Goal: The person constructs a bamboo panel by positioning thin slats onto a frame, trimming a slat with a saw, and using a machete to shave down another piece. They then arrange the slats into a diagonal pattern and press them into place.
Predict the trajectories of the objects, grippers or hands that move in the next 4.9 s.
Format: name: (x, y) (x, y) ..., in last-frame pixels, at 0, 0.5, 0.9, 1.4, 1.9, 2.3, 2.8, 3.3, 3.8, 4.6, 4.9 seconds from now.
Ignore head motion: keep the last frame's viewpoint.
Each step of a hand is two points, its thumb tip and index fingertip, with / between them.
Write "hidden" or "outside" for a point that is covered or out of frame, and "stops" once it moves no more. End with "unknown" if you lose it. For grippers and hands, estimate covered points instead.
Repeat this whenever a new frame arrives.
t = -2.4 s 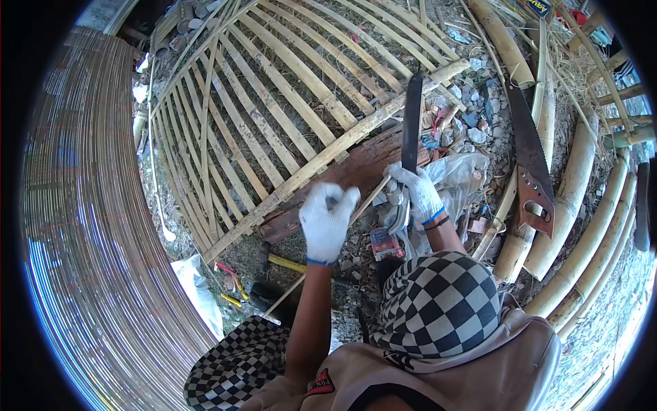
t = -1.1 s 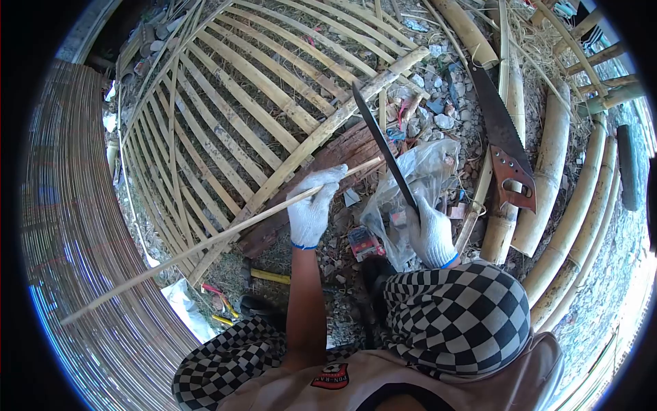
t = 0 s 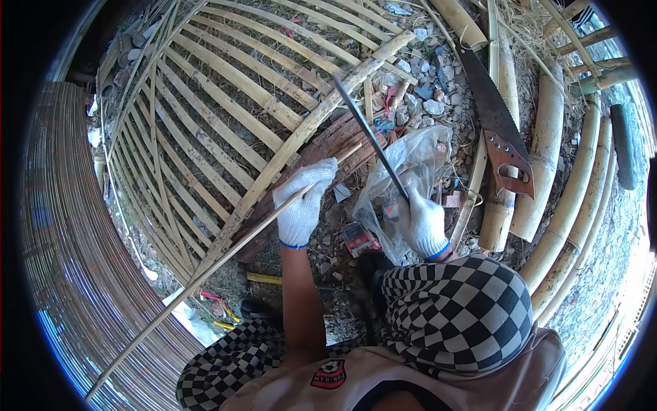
machete: (376, 146) (373, 153) (380, 135) (372, 159) (382, 141) (378, 152) (377, 151) (373, 159) (376, 144) (373, 157) (375, 158)
thin bamboo slat: (234, 250) (232, 251) (237, 247) (229, 246) (234, 239) (233, 239) (232, 241) (229, 248) (230, 245) (222, 220) (222, 219)
left hand: (328, 180)/(331, 173) (327, 179)/(330, 173) (325, 183)/(327, 178) (323, 180)/(326, 172) (321, 181)/(322, 171) (318, 181)/(323, 173) (320, 183)/(322, 173) (322, 186)/(324, 177) (322, 187)/(322, 178) (314, 175)/(314, 164) (313, 173)/(313, 163)

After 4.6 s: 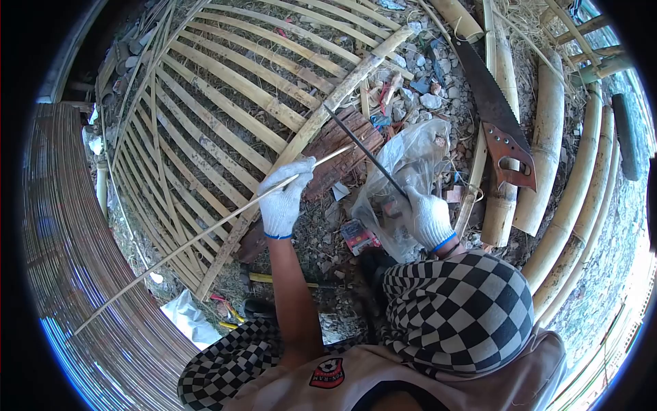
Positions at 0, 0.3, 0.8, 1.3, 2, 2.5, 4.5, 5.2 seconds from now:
machete: (370, 155) (371, 156) (374, 162) (379, 154) (379, 163) (379, 166) hidden (329, 223)
thin bamboo slat: (221, 222) (221, 221) (221, 221) (221, 219) (216, 221) (218, 220) (202, 139) (104, 102)
left hand: (310, 175)/(309, 164) (309, 173)/(308, 163) (308, 177)/(306, 167) (309, 177)/(307, 167) (313, 177)/(311, 167) (309, 174)/(306, 166) (194, 43)/(214, 28) unknown
right hand: (401, 200)/(406, 196) (404, 202)/(407, 192) (406, 205)/(409, 200) (408, 206)/(413, 203) (412, 205)/(417, 202) (410, 209)/(414, 206) (278, 240)/(261, 225) (213, 227)/(202, 206)

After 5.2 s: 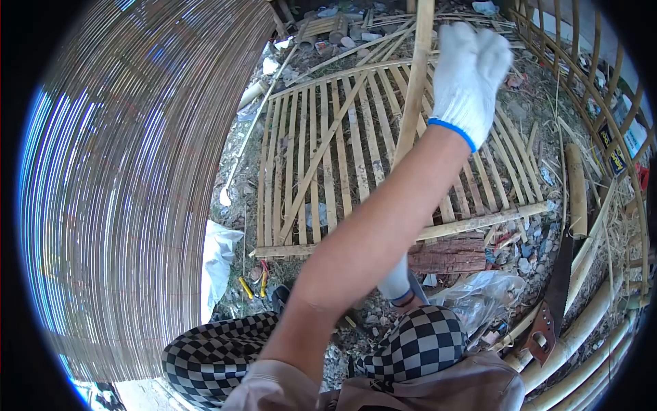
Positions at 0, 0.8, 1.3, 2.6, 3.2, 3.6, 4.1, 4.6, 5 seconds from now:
thin bamboo slat: (415, 98) (432, 121) (426, 123) (423, 118) (427, 121) (427, 121) (433, 129) (457, 148) (457, 148)
left hand: (463, 25)/(480, 32) (291, 231)/(281, 216) (291, 230)/(283, 216) (250, 253)/(255, 233) (257, 253)/(270, 235) (263, 252)/(275, 235) (265, 249)/(276, 233) (277, 248)/(282, 232) (277, 248)/(282, 232)
right hand: (374, 235)/(375, 215) (451, 149)/(455, 138) (446, 153)/(452, 137) (457, 160)/(460, 146) (457, 161)/(462, 149) (458, 162)/(463, 149) (458, 163)/(463, 151) (521, 161)/(519, 155) (546, 202)/(547, 186)

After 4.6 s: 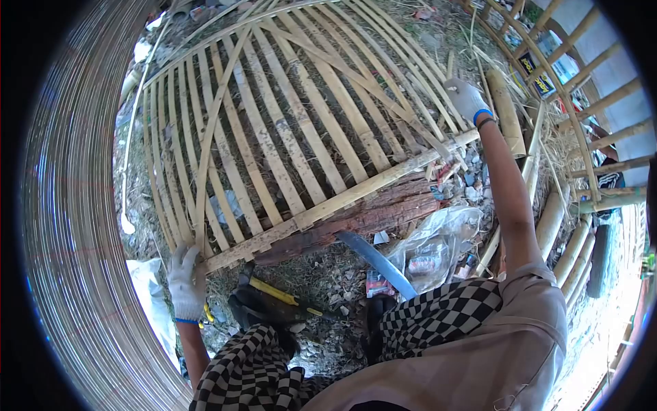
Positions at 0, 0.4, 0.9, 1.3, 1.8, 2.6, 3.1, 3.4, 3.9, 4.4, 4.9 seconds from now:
thin bamboo slat: (368, 83) (368, 83) (368, 83) (368, 83) (364, 82) (358, 70) (357, 70) (358, 72) (369, 78) (369, 79) (362, 73)
right hand: (449, 91)/(445, 85) (477, 129)/(476, 113) (476, 134)/(466, 116) (464, 128)/(455, 114) (415, 128)/(418, 117) (414, 115)/(415, 104) (413, 118)/(414, 104) (410, 116)/(412, 103) (432, 130)/(432, 117) (429, 131)/(431, 118) (423, 123)/(432, 119)

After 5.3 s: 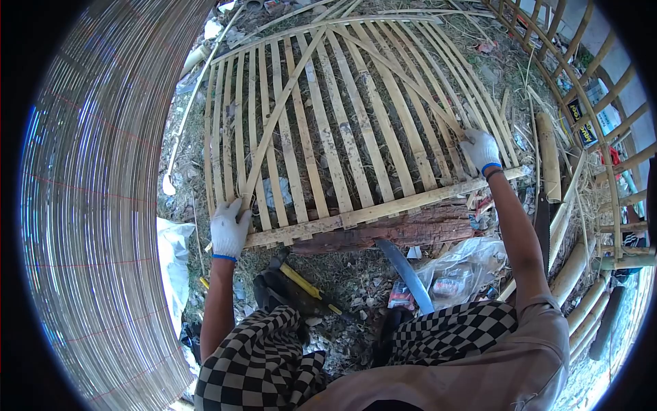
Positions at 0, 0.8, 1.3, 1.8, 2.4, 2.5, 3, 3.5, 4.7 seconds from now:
thin bamboo slat: (418, 89) (408, 82) (406, 81) (409, 80) (419, 87) (415, 79) (416, 82) (416, 84) (408, 81)
thin bamboo slat: (276, 113) (281, 102) (292, 120) (297, 125) (291, 127) (288, 126) (282, 124) (282, 123) (287, 125)
left hand: (247, 214)/(240, 201) (254, 174)/(239, 161) (309, 75)/(298, 53) (307, 73)/(298, 55) (309, 76)/(301, 55) (309, 76)/(302, 56) (309, 77)/(302, 56) (310, 77)/(302, 56) (314, 56)/(307, 42)
right hand: (463, 143)/(467, 133) (429, 113)/(442, 96) (328, 40)/(335, 29) (325, 31)/(328, 23) (339, 30)/(345, 18) (364, 44)/(368, 32) (436, 115)/(457, 105) (435, 117)/(453, 106) (439, 113)/(447, 107)

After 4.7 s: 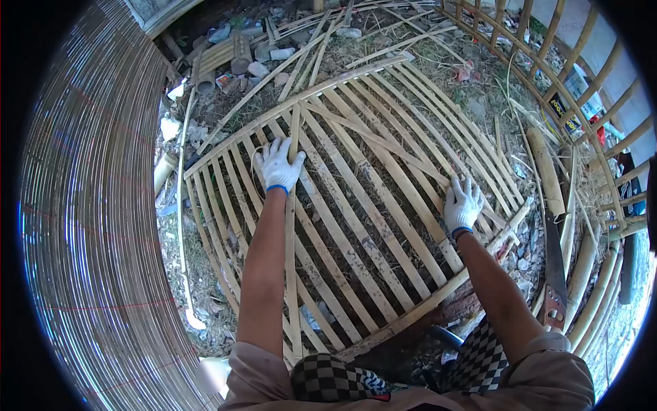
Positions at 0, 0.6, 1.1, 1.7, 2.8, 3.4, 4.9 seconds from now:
left hand: (301, 155)/(286, 138) (306, 109)/(299, 95) (306, 109)/(299, 100) (307, 107)/(301, 98) (308, 127)/(304, 114) (321, 132)/(318, 114) (327, 128)/(323, 108)

